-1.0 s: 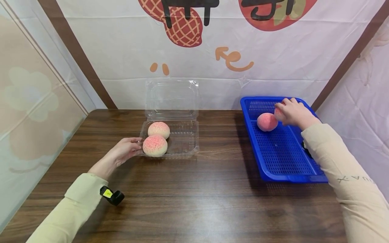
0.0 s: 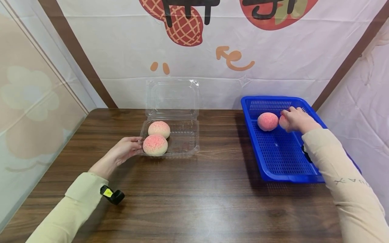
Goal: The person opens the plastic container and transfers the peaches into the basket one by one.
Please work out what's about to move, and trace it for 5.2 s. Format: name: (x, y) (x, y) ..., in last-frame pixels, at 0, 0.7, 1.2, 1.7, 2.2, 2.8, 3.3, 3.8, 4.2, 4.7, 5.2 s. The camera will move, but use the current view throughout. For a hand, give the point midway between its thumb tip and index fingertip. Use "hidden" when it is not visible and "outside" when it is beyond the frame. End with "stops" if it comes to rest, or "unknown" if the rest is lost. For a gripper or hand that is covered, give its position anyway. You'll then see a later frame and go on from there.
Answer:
pink and cream peach: (289, 122) (290, 126) (291, 131) stops
right hand: (276, 122) (276, 126) (278, 127) (276, 124) (275, 121) (268, 116) (264, 113) (262, 110) (258, 109) (255, 107) (252, 108)

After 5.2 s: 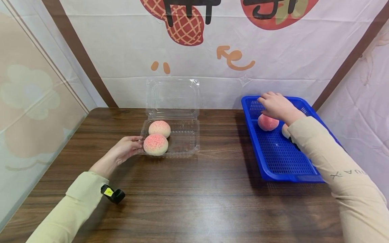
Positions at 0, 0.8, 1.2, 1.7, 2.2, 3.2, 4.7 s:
right hand: (252, 107) (243, 107) (240, 108) (236, 110) (232, 112) (225, 116) (209, 120)

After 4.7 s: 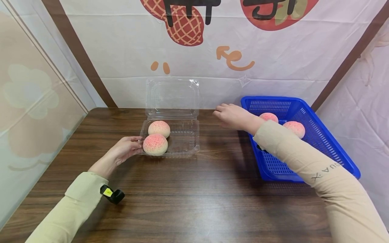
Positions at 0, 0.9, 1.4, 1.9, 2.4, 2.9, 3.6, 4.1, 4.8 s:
right hand: (209, 120) (202, 123) (196, 125) (191, 125) (186, 127) (180, 128) (172, 130) (167, 133) (161, 135)

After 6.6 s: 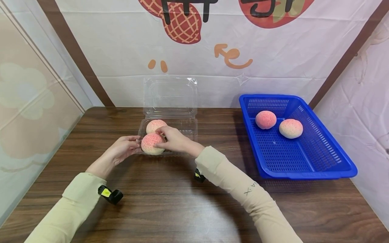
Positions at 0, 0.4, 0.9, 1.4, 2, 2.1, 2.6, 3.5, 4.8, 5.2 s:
pink and cream peach: (153, 144) (153, 144) (154, 144) (153, 144) (152, 144) (153, 143) (154, 142) (160, 139) (170, 132) (172, 130)
right hand: (148, 138) (146, 139) (142, 140) (140, 142) (138, 142) (139, 142) (141, 140) (147, 140) (157, 132) (159, 131)

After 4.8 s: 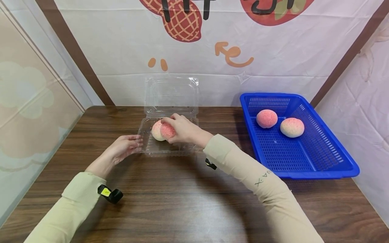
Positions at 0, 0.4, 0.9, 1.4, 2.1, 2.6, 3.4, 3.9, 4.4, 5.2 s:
pink and cream peach: (170, 132) (172, 130) (175, 127) (178, 125) (183, 123) (186, 121) (192, 120) (196, 118) (201, 116) (208, 113)
right hand: (157, 131) (159, 130) (162, 129) (166, 129) (170, 128) (174, 127) (179, 126) (185, 124) (188, 122) (195, 120)

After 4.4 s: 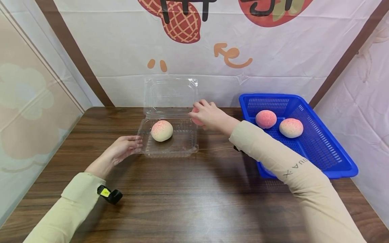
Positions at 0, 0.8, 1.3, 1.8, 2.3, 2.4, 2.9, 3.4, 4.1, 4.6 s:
pink and cream peach: (201, 116) (207, 114) (211, 113) (216, 112) (220, 110) (221, 110) (226, 108) (232, 107) (241, 107) (246, 107)
right hand: (188, 123) (194, 121) (199, 119) (203, 119) (207, 116) (208, 116) (213, 115) (219, 114) (228, 115) (233, 115)

